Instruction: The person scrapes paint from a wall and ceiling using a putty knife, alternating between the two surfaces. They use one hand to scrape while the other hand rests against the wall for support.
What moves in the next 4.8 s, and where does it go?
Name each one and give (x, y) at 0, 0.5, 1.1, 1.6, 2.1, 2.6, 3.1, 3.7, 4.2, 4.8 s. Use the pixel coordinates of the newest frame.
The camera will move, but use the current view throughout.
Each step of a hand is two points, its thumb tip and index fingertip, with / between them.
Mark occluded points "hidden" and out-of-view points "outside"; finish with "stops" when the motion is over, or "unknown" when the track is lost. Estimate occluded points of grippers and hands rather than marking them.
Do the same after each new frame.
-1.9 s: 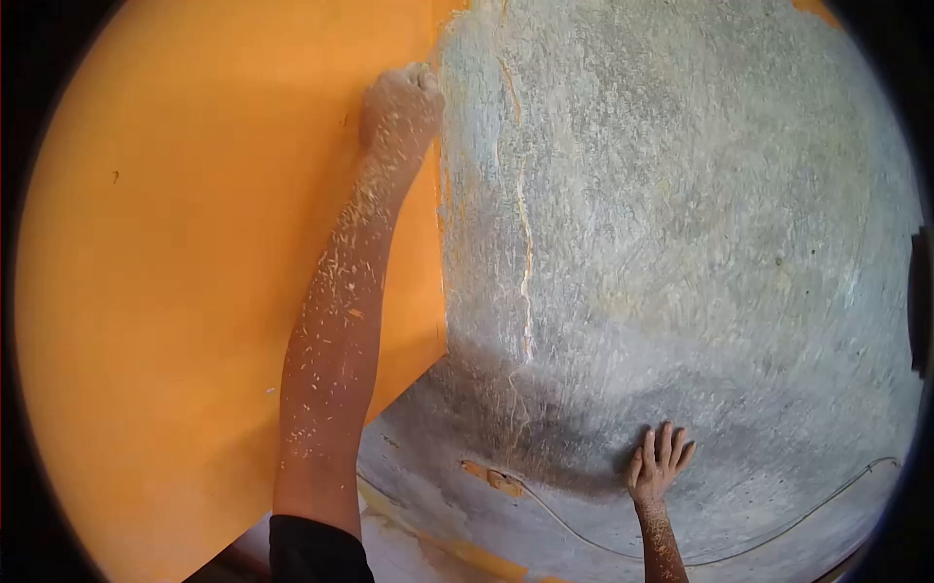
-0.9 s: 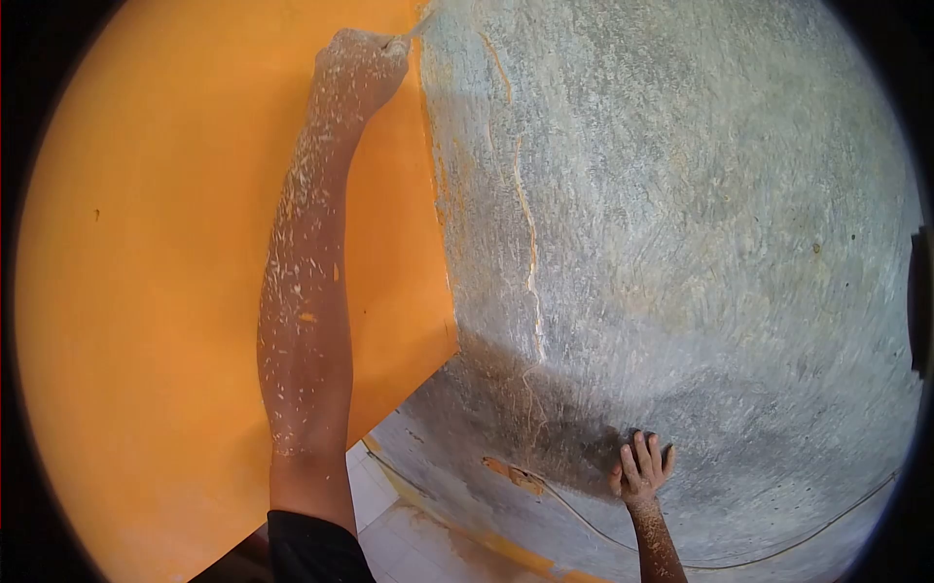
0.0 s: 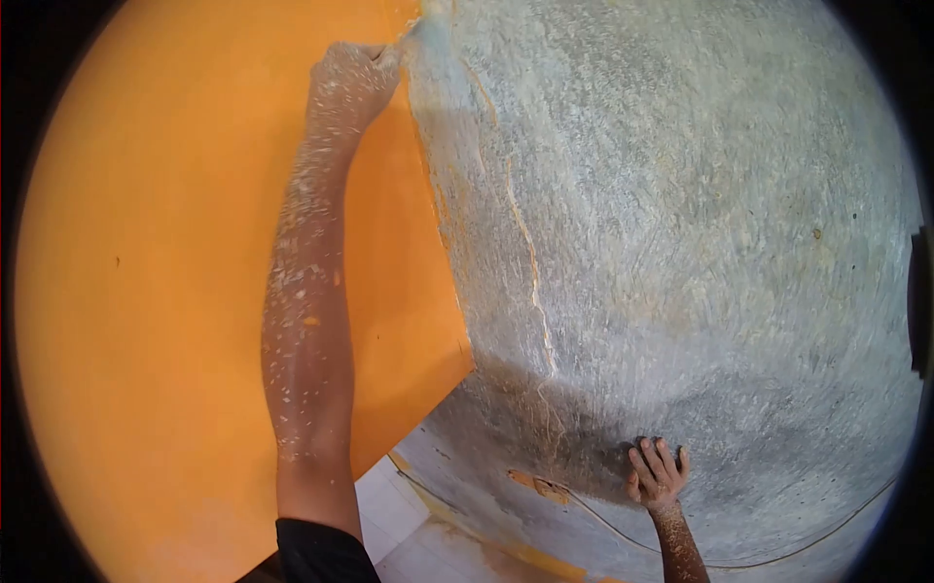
metal putty knife with yellow-green handle: (403, 39) (393, 34) (392, 32) (411, 23) (402, 12) (411, 14) (405, 12) (409, 28) (405, 42) (415, 100)
left hand: (398, 40)/(378, 61) (401, 41)/(379, 62) (404, 41)/(377, 66) (425, 8)/(387, 32) (427, 19)/(391, 40) outside/(379, 38) (428, 1)/(387, 31) (400, 39)/(388, 56) (393, 59)/(383, 74) (416, 121)/(398, 149)

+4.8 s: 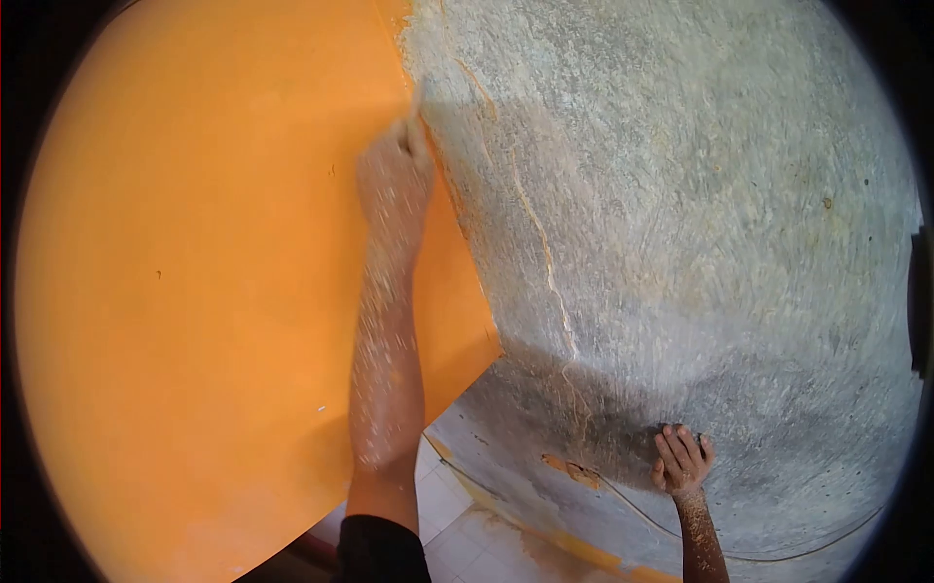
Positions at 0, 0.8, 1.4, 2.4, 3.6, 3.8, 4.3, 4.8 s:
metal putty knife with yellow-green handle: (416, 105) outside outside outside outside outside outside outside
left hand: (419, 124)/(407, 151) (405, 15)/(392, 35) outside/(423, 6) outside outside outside outside outside

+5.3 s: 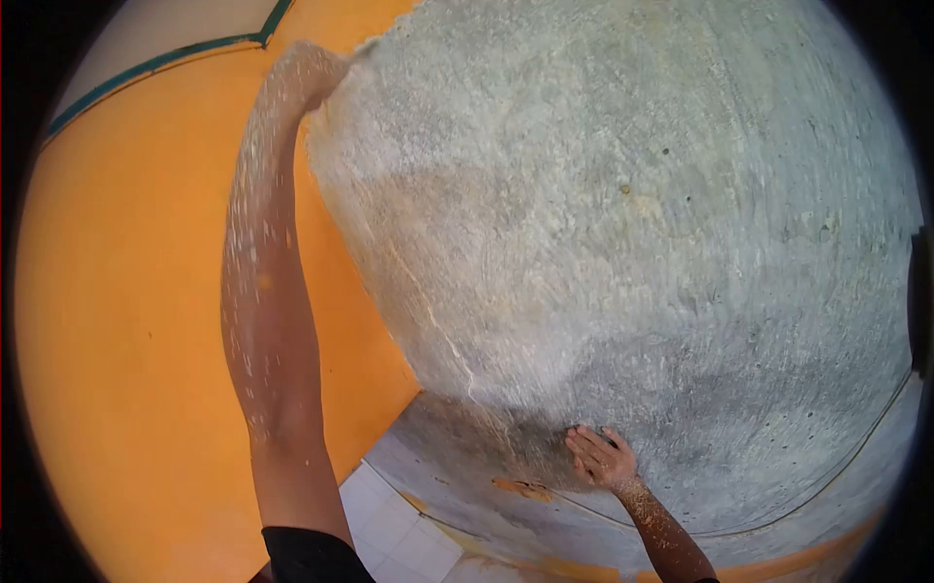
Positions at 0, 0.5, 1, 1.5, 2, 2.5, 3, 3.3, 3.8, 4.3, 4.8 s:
metal putty knife with yellow-green handle: (358, 54) (384, 40) (376, 29) (388, 41) (345, 62) (356, 61) (347, 59) (339, 63) (341, 66) (326, 87) (315, 113)
left hand: (356, 60)/(321, 88) (375, 43)/(345, 55) (380, 34)/(355, 53) (375, 43)/(361, 50) (331, 66)/(315, 79) (362, 61)/(333, 73) (339, 64)/(320, 72) (342, 66)/(320, 78) (344, 69)/(310, 98) (324, 86)/(299, 116) (314, 121)/(298, 133)

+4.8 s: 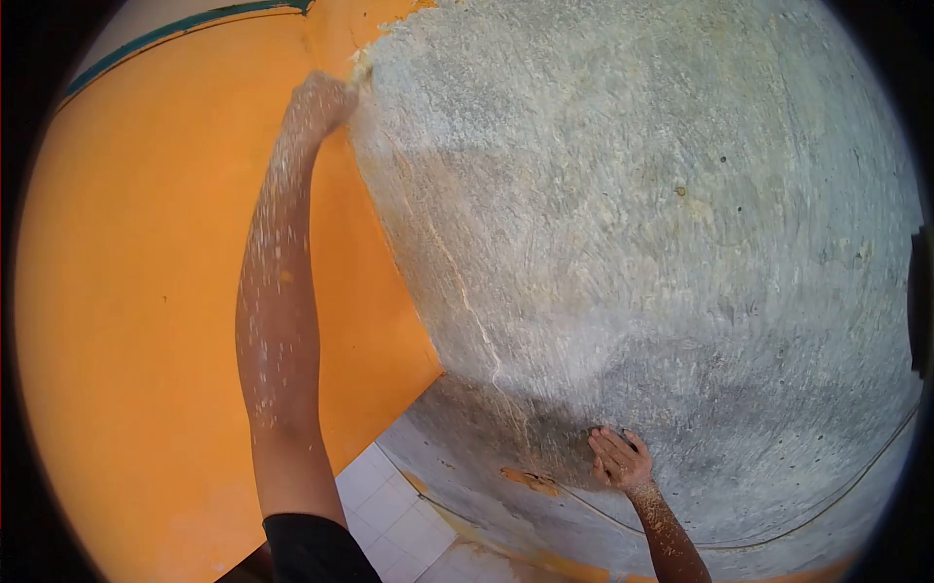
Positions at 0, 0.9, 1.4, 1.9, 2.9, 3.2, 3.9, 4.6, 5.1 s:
metal putty knife with yellow-green handle: (360, 80) (363, 85) (359, 72) (352, 68) (346, 96) (348, 90) (344, 121) (336, 121) (386, 229)
left hand: (359, 88)/(340, 99) (352, 99)/(347, 99) (352, 82)/(348, 89) (347, 78)/(342, 87) (347, 113)/(338, 118) (338, 102)/(333, 109) (341, 124)/(333, 134) (335, 131)/(328, 141) (402, 254)/(391, 225)

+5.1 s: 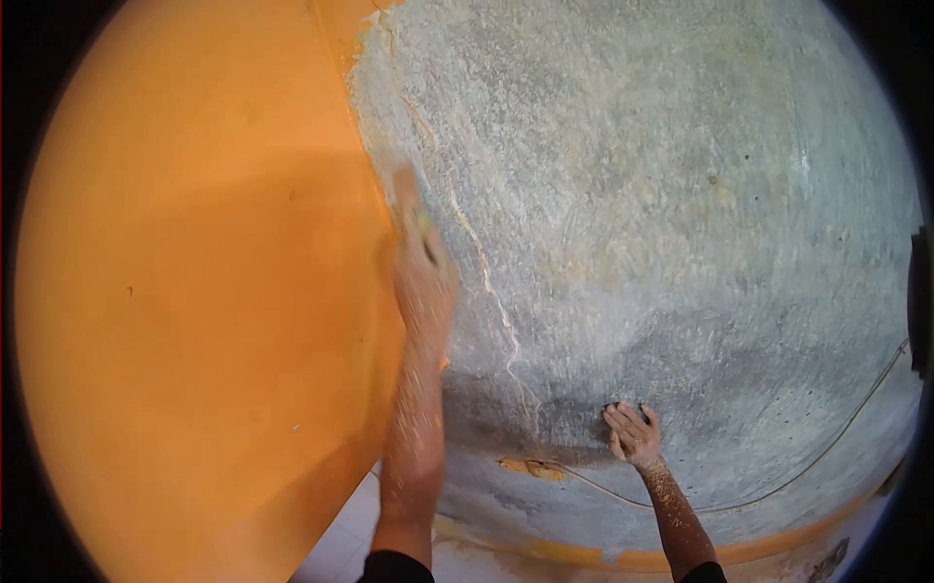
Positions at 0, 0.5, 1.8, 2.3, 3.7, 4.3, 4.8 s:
metal putty knife with yellow-green handle: (410, 201) (543, 258) (487, 103) (482, 94) (400, 61) (407, 84) (395, 99)
left hand: (430, 229)/(414, 198) (572, 296)/(544, 263) (589, 436)/(559, 411) (594, 438)/(557, 413) (620, 437)/(566, 412) stops
right hand: (617, 429)/(608, 414) (549, 367)/(585, 289) (510, 109)/(507, 100) (506, 99)/(508, 90) (418, 63)/(441, 46) (414, 81)/(443, 62) (403, 99)/(434, 81)

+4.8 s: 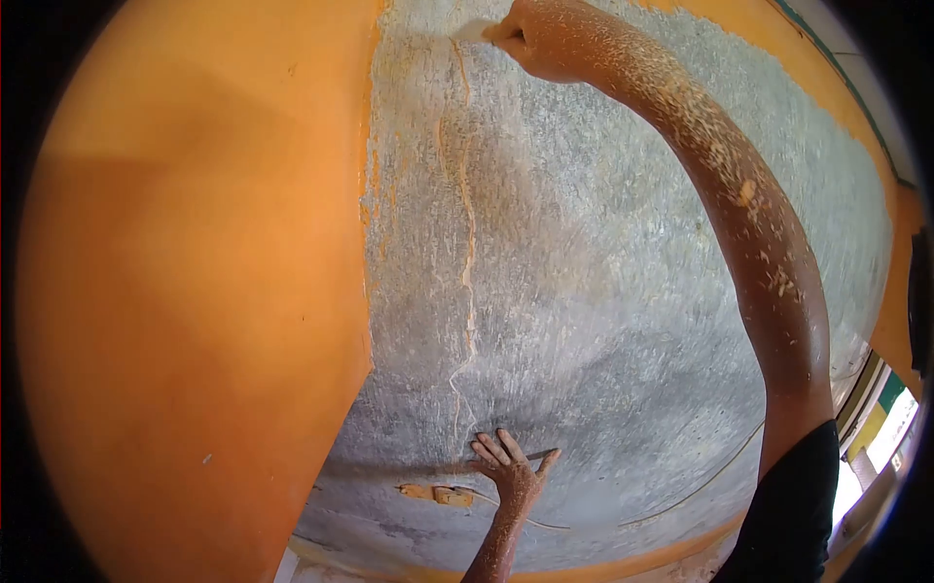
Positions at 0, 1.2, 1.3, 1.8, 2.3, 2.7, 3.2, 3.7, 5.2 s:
metal putty knife with yellow-green handle: (483, 32) (527, 29) (525, 20) outside outside (551, 7) (683, 53) (675, 22) (649, 9)
right hand: (501, 36)/(530, 40) (539, 34)/(528, 32) (547, 25)/(537, 22) outside/(539, 3) outside (558, 22)/(555, 14) (693, 62)/(710, 84) (683, 31)/(710, 45) (673, 16)/(699, 21)

